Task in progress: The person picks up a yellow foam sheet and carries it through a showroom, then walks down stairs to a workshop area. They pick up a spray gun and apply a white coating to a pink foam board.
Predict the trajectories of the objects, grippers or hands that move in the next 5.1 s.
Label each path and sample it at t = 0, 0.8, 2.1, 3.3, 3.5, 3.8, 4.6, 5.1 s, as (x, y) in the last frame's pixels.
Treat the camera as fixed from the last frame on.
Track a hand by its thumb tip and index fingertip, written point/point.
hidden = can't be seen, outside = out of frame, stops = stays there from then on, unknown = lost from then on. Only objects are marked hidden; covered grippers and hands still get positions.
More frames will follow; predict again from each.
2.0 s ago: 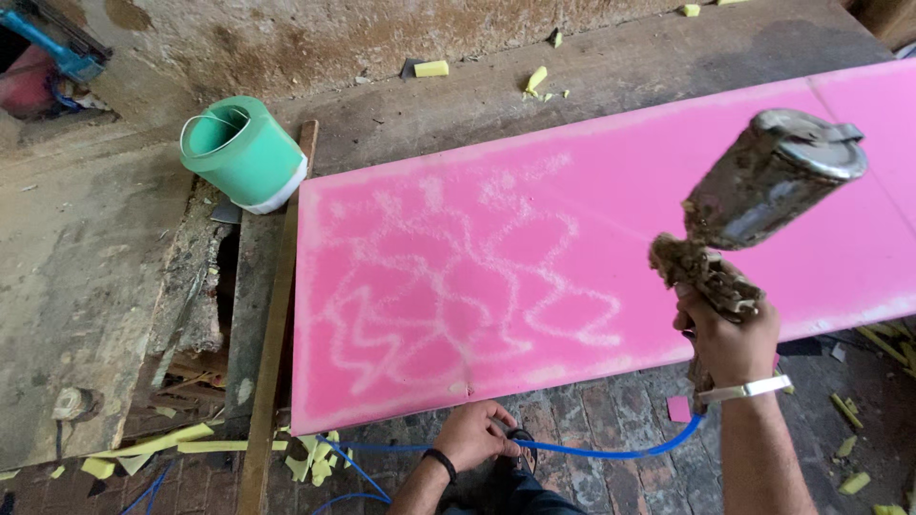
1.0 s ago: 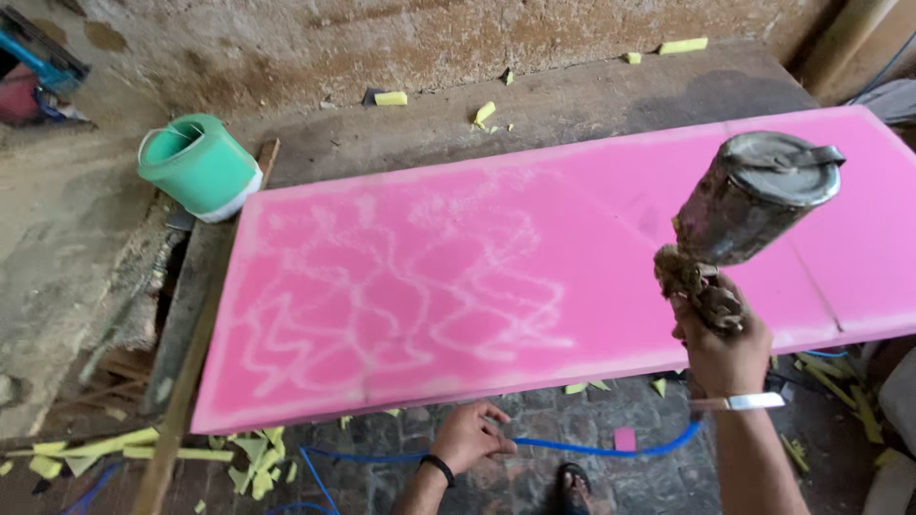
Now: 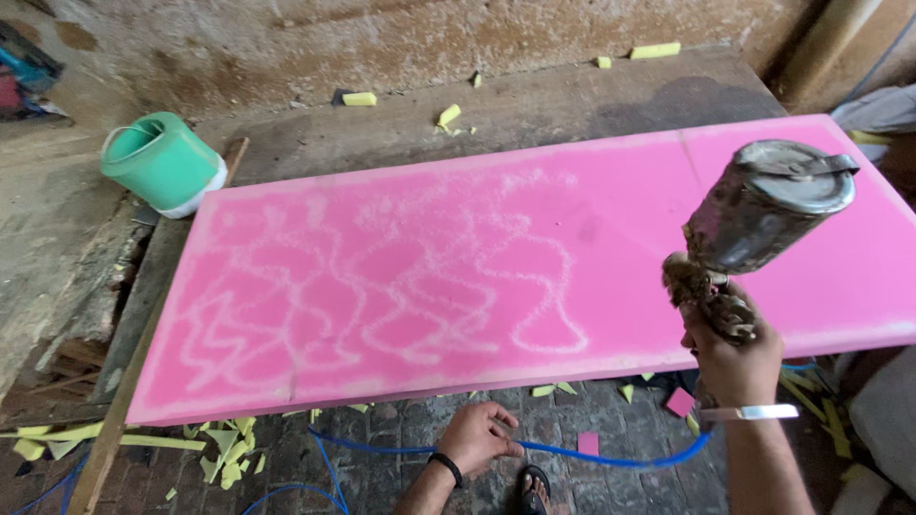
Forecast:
metal spray gun with cup: (741, 240) (831, 219) outside outside outside outside outside outside
blue air hose: (565, 452) (615, 438) outside outside outside outside outside outside
left hand: (524, 455)/(514, 431) (554, 450)/(543, 430) (778, 473)/(763, 447) (811, 452)/(788, 425) (799, 432)/(775, 412) (822, 429)/(796, 405) (831, 426)/(806, 407) (850, 469)/(829, 438)
right hand: (691, 309)/(709, 281) (748, 295)/(767, 269) outside outside outside outside outside outside

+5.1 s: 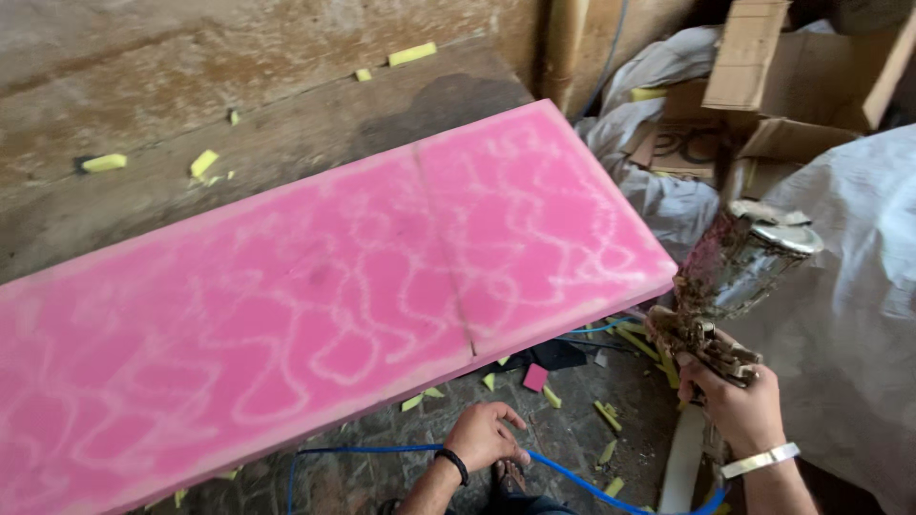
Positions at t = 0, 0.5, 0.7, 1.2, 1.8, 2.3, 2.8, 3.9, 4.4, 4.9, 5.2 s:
metal spray gun with cup: (727, 290) (539, 270) (435, 291) (42, 433) outside outside outside outside stops
blue air hose: (555, 466) (445, 506) outside outside outside outside outside outside stops
left hand: (524, 461)/(517, 432) (443, 486)/(431, 458) outside/(355, 498) outside outside outside outside outside outside outside outside
right hand: (680, 359)/(689, 323) (538, 345)/(540, 341) (448, 360)/(454, 349) (102, 507)/(120, 490) outside outside outside outside outside outside outside

